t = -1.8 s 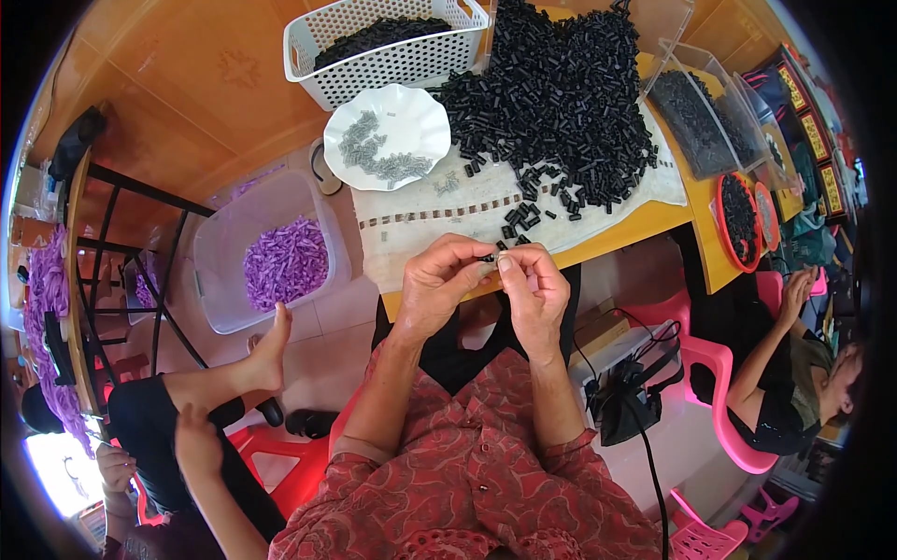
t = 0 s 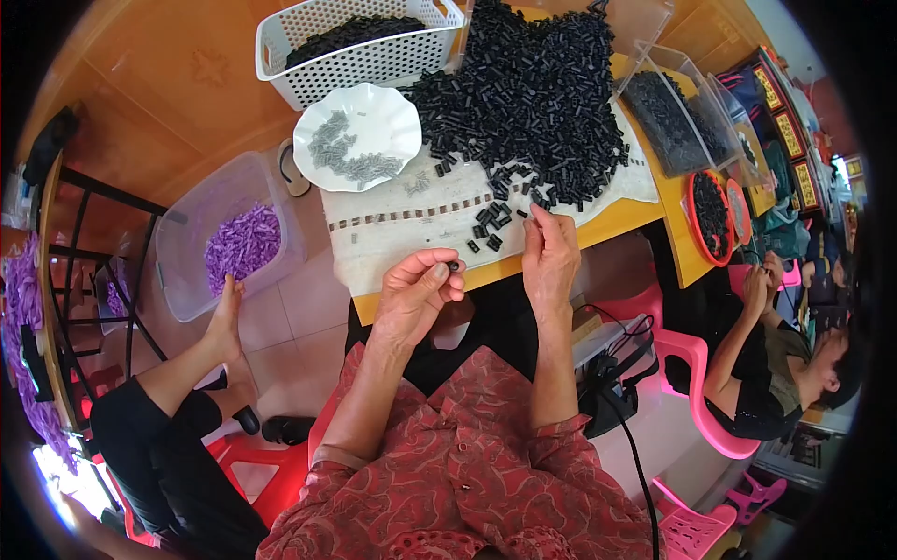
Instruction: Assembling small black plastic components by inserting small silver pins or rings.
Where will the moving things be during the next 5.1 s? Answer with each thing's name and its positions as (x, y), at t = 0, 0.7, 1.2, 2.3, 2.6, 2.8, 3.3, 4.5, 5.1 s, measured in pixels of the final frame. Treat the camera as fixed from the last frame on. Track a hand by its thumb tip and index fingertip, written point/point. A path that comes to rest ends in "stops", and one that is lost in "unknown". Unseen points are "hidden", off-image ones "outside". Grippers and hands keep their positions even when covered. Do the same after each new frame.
small black plastic insert: (523, 213) (521, 220) (469, 261) (452, 268) (452, 269) (449, 271) (453, 271) (452, 272) (449, 280)
right hand: (532, 225)/(533, 212) (526, 229)/(528, 222) (473, 273)/(481, 253) (459, 273)/(462, 263) (460, 275)/(461, 267) (459, 277)/(461, 269) (457, 280)/(463, 271) (457, 284)/(461, 276) (447, 288)/(459, 275)

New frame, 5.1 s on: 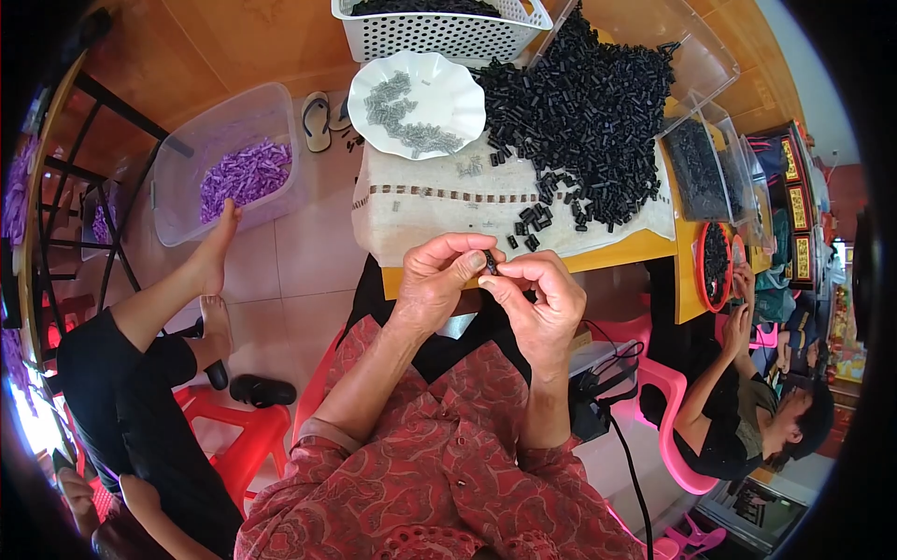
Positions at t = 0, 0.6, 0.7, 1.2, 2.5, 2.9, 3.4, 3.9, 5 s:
left hand: (479, 257)/(490, 241) (483, 262)/(493, 229) (482, 262)/(493, 230) (484, 261)/(500, 240) (488, 271)/(506, 239) (490, 312)/(502, 246) (495, 310)/(502, 253) (485, 275)/(500, 239) (479, 260)/(488, 241)
right hand: (489, 278)/(506, 267) (480, 288)/(498, 247) (480, 290)/(497, 249) (485, 287)/(500, 249) (489, 284)/(508, 250) (488, 288)/(506, 259) (489, 291)/(509, 266) (484, 292)/(506, 257) (499, 279)/(503, 269)

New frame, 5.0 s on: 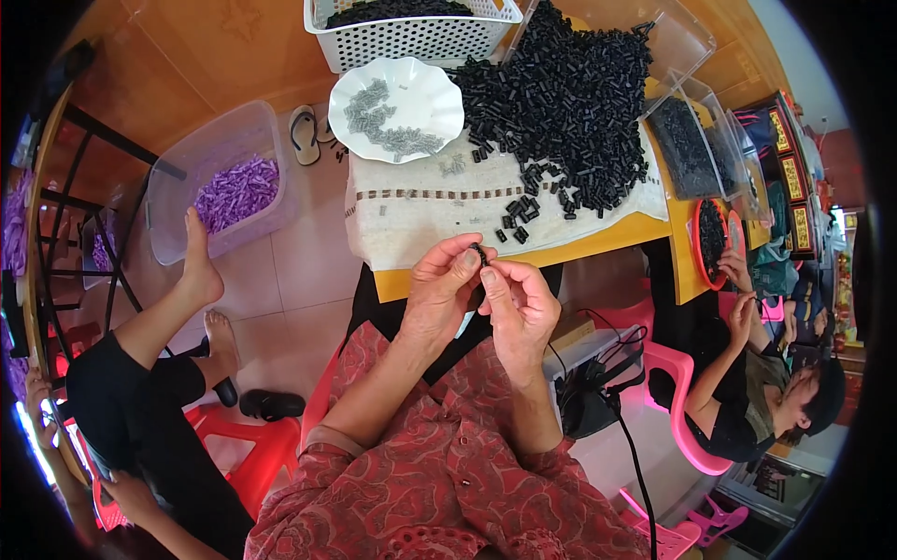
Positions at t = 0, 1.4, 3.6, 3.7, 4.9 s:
small black plastic housing: (479, 253) (497, 269) (503, 285) (503, 285) (486, 267)
small black plastic insert: (485, 262) (501, 275) (500, 292) (500, 292) hidden
left hand: (468, 255)/(475, 236) (484, 267)/(493, 251) (497, 317)/(511, 264) (497, 317)/(511, 264) (475, 264)/(487, 242)
right hand: (489, 273)/(492, 263) (504, 285)/(508, 278) (499, 296)/(515, 277) stops

